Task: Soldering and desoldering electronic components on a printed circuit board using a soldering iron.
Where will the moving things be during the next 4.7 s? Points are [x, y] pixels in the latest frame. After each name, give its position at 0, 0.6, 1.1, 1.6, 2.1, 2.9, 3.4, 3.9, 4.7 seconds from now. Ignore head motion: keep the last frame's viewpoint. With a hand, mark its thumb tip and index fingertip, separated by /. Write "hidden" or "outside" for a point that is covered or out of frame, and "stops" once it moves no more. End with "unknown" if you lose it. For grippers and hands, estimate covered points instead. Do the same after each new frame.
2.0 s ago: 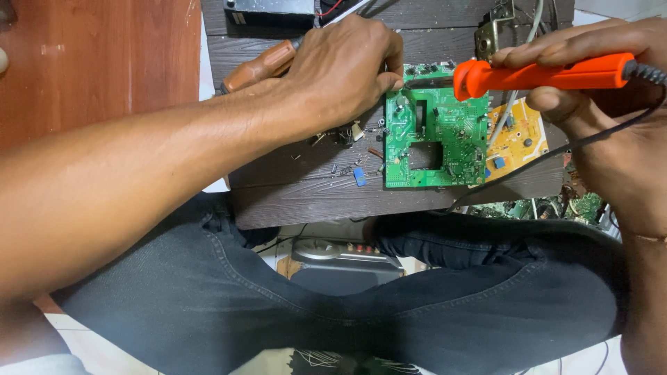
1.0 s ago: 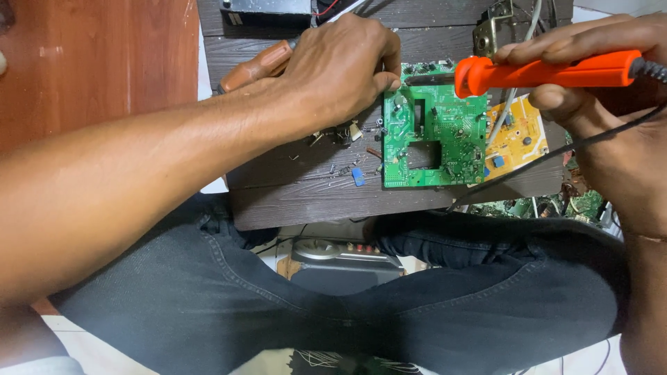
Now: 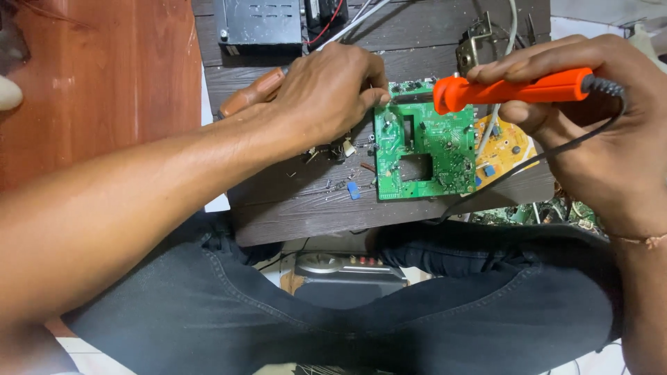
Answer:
right hand: [498, 102]/[523, 76] [499, 100]/[521, 74] [494, 102]/[512, 75] [500, 102]/[520, 68] [497, 101]/[517, 70] [498, 101]/[516, 71] [493, 102]/[510, 75] [489, 101]/[508, 76] [494, 99]/[514, 71]

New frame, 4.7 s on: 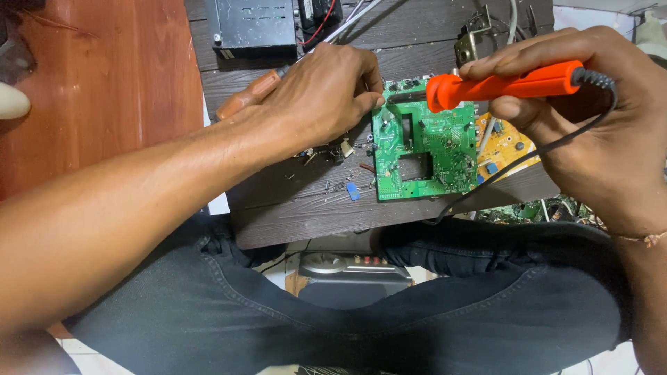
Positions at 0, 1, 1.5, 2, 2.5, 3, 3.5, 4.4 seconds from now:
right hand: [491, 96]/[511, 67] [504, 100]/[524, 55] [499, 97]/[520, 58] [493, 97]/[515, 61] [493, 100]/[512, 55] [497, 98]/[515, 53] [501, 95]/[520, 49] [492, 96]/[514, 57]

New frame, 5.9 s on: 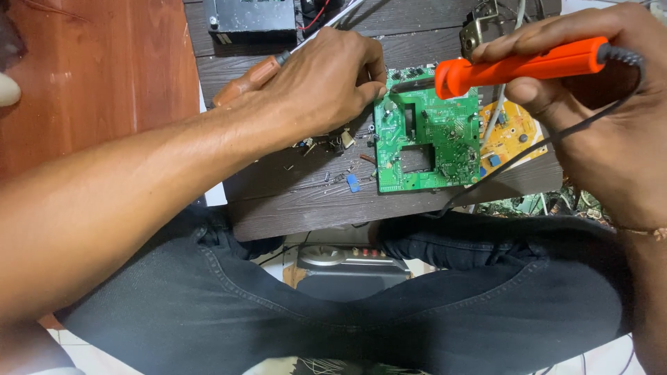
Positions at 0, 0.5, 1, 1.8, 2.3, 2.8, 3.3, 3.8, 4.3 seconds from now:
orange soldering iron: [503, 71] [501, 71] [509, 67] [533, 61] [600, 71] [642, 73] [642, 84] [631, 89] [639, 89]
left hand: [382, 88]/[374, 89] [382, 87]/[374, 89] [383, 87]/[375, 89] [383, 77]/[372, 89] [385, 83]/[380, 89] [391, 93]/[388, 86] stops
right hand: [511, 83]/[531, 36] [508, 84]/[524, 39] [516, 79]/[536, 37] [542, 68]/[554, 28] [647, 85]/[626, 41] [641, 137]/outside [648, 124]/outside [635, 123]/outside [650, 125]/outside

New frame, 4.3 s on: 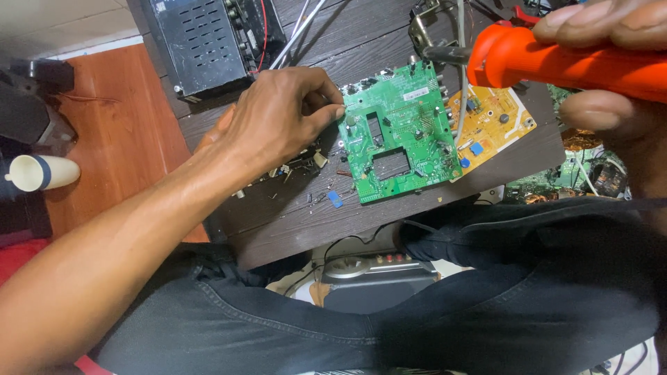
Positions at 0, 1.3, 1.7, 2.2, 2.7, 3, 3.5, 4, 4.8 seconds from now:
orange soldering iron: [555, 64] [447, 69] [452, 69] [456, 67] [459, 67] [439, 73] [415, 71] stops
right hand: [583, 96]/[619, 30] [442, 82]/[458, 40] [445, 82]/[465, 38] [447, 85]/[469, 36] [452, 83]/[471, 34] [434, 84]/[454, 41] [417, 85]/[433, 39] stops

